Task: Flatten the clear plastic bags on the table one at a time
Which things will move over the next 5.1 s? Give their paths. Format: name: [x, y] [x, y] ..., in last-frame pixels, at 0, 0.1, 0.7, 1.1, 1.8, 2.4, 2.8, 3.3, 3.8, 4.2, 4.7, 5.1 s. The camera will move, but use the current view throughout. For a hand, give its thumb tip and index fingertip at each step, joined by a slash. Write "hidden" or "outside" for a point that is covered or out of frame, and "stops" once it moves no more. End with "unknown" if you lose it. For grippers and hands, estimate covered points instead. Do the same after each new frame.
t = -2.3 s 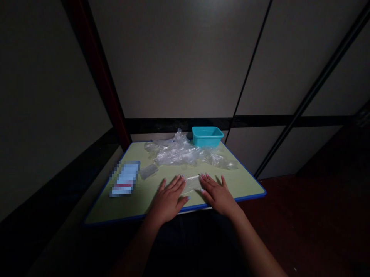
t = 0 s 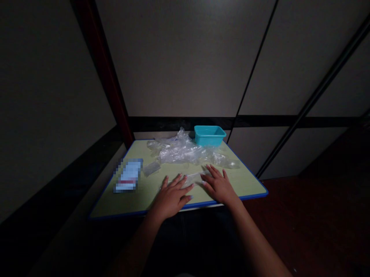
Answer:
clear plastic bag: [194, 179] [194, 179] [193, 178] [194, 179] [190, 180] [188, 180] [190, 179] [189, 180] [184, 183] [182, 184] [184, 184] [185, 183]
right hand: [203, 183]/[201, 176] [201, 185]/[199, 177] [199, 182]/[197, 173] [201, 179]/[200, 173] [198, 183]/[195, 171] [190, 185]/[185, 175] [194, 179]/[191, 170] [195, 178]/[194, 168] [195, 179]/[194, 168] [198, 182]/[194, 170] [198, 178]/[194, 169] [198, 178]/[194, 168]

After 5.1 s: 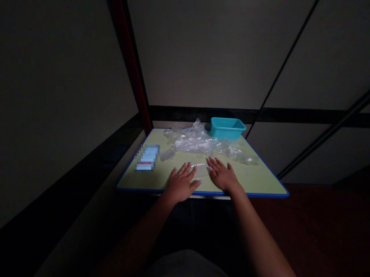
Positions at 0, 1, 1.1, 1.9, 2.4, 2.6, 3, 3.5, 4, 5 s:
left hand: [200, 182]/[197, 168] [196, 185]/[188, 169] [205, 188]/[197, 169] unknown
right hand: [210, 168]/[208, 159] [210, 168]/[207, 159] [212, 167]/[210, 158] [220, 165]/[225, 168] unknown

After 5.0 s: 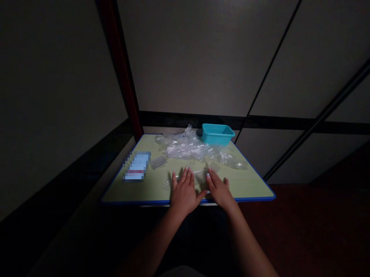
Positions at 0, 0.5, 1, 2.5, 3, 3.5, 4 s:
clear plastic bag: [195, 178] [197, 178] [195, 177] [183, 177] stops
left hand: [204, 188]/[195, 173] [211, 202]/[199, 174] [209, 204]/[202, 174] [173, 201]/[173, 187] [173, 201]/[174, 187] [173, 200]/[173, 187] [187, 224]/[181, 188]
right hand: [207, 177]/[208, 169] [210, 179]/[212, 168] [204, 179]/[204, 165] [182, 187]/[182, 172] [177, 195]/[177, 181] [176, 197]/[173, 180] [180, 195]/[176, 177]

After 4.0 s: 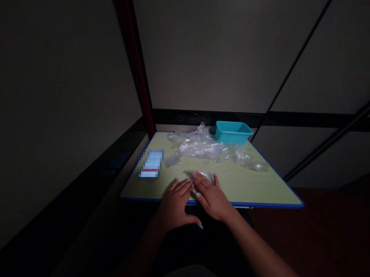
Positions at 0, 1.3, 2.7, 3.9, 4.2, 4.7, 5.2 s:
left hand: [203, 226]/[196, 188] [192, 209]/[191, 190] [186, 198]/[192, 186] [186, 200]/[189, 186] [184, 203]/[187, 191] [210, 187]/[206, 170] [197, 192]/[197, 177]
right hand: [195, 195]/[190, 176] [194, 197]/[187, 179] [190, 202]/[186, 185] [203, 201]/[202, 183] [203, 201]/[202, 184] [203, 200]/[200, 183] [200, 202]/[199, 182]

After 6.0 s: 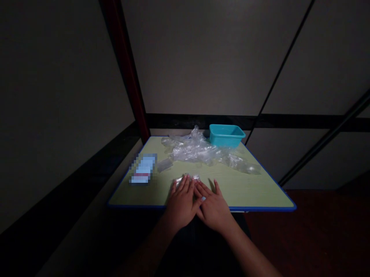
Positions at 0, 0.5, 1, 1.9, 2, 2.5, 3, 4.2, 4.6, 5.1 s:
clear plastic bag: [188, 183] [188, 185] [186, 185] [188, 185] [188, 185] [181, 182] stops
left hand: [201, 196]/[195, 180] [196, 198]/[190, 182] [201, 202]/[199, 183] [196, 191]/[192, 177] [190, 192]/[186, 178] [179, 191]/[180, 179] stops
right hand: [194, 206]/[190, 185] [196, 209]/[192, 192] [199, 208]/[194, 190] [197, 210]/[195, 191] [196, 210]/[195, 190] [186, 193]/[184, 177] [185, 190]/[187, 175] stops

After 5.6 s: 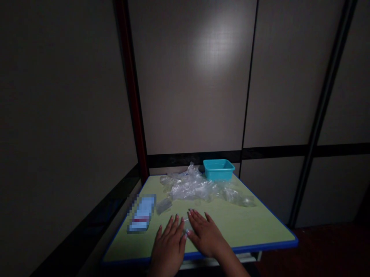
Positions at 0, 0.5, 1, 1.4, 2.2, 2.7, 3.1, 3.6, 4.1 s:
left hand: [183, 236]/[185, 220] [183, 236]/[185, 221] [183, 237]/[185, 221] [184, 236]/[186, 219] [185, 236]/[185, 221] [185, 237]/[185, 220] [184, 236]/[185, 220] [214, 236]/[207, 217] [217, 229]/[205, 214]
right hand: [187, 232]/[187, 214] [188, 232]/[188, 214] [187, 233]/[188, 214] [188, 232]/[188, 214] [188, 232]/[189, 213] [194, 232]/[195, 213] [193, 233]/[194, 214] [198, 243]/[191, 217] [198, 249]/[192, 218]

